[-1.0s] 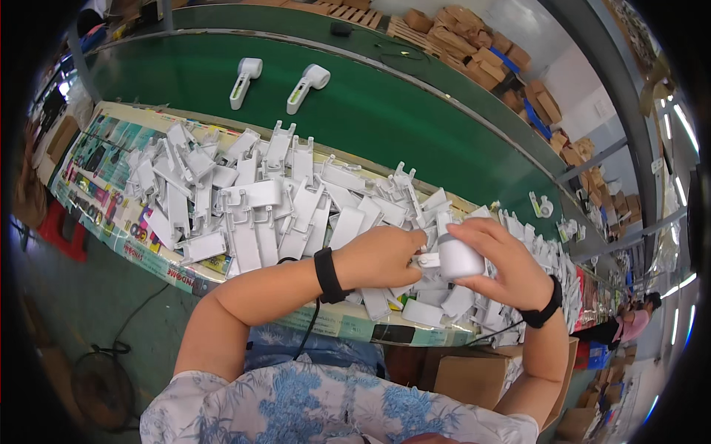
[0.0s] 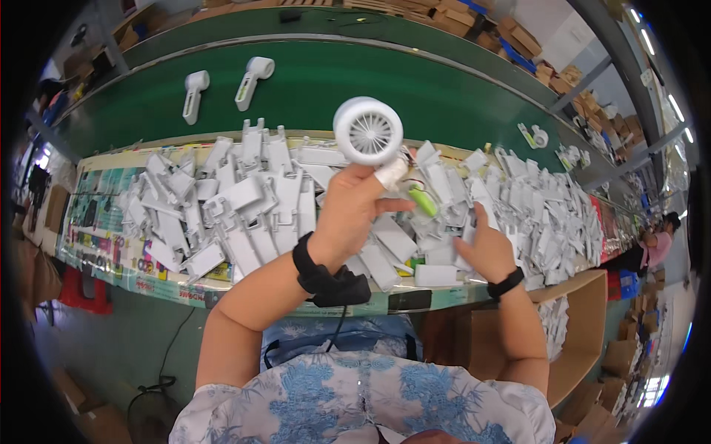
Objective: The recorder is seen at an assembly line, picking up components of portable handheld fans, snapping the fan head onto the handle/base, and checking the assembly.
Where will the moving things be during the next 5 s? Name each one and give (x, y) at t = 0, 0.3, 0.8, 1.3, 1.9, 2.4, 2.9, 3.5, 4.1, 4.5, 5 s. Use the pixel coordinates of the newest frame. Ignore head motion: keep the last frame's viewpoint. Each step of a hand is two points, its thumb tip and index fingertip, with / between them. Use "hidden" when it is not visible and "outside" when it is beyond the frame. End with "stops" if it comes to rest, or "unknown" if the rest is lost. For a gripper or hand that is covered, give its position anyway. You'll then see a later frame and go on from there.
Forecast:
white handheld fan with green battery: (380, 147) (376, 162) (363, 171) (353, 188) (401, 236) (375, 49) (303, 68) (281, 76) stops
white plastic handle cover: (471, 225) (486, 218) (417, 207) (431, 220) (470, 269) (364, 92) (308, 89) (277, 90) stops
white handheld fan with green battery: (534, 137) (534, 137) (534, 137) (534, 137) (534, 137) (534, 137) (534, 137) (534, 137) (534, 137) (509, 106) (584, 79)
left hand: (390, 164)/(402, 151) (391, 174)/(401, 164) (377, 187)/(388, 162) (387, 204)/(375, 162) (419, 260)/(410, 198) (372, 60)/(359, 47) (301, 82)/(299, 72) (407, 308)/(433, 293) (373, 238)/(386, 231) (364, 197)/(375, 190) (376, 134)/(388, 124)
right hand: (457, 241)/(481, 209) (484, 240)/(497, 200) (416, 228)/(428, 183) (432, 231)/(427, 215) (449, 286)/(466, 271) (476, 257)/(479, 256) (547, 278)/(543, 281) (594, 216)/(596, 211) (526, 129)/(525, 113) (527, 130)/(530, 115) (590, 92)/(598, 81)

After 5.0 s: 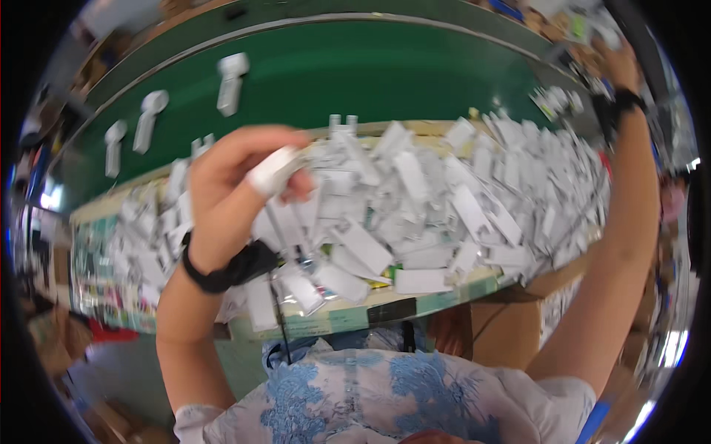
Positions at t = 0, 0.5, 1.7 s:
white handheld fan with green battery: (590, 26) (562, 51) (486, 141)
left hand: (280, 165)/(299, 143) (192, 104)/(224, 75) outside
right hand: (597, 42)/(605, 28) (593, 69)/(606, 38) (516, 146)/(525, 95)

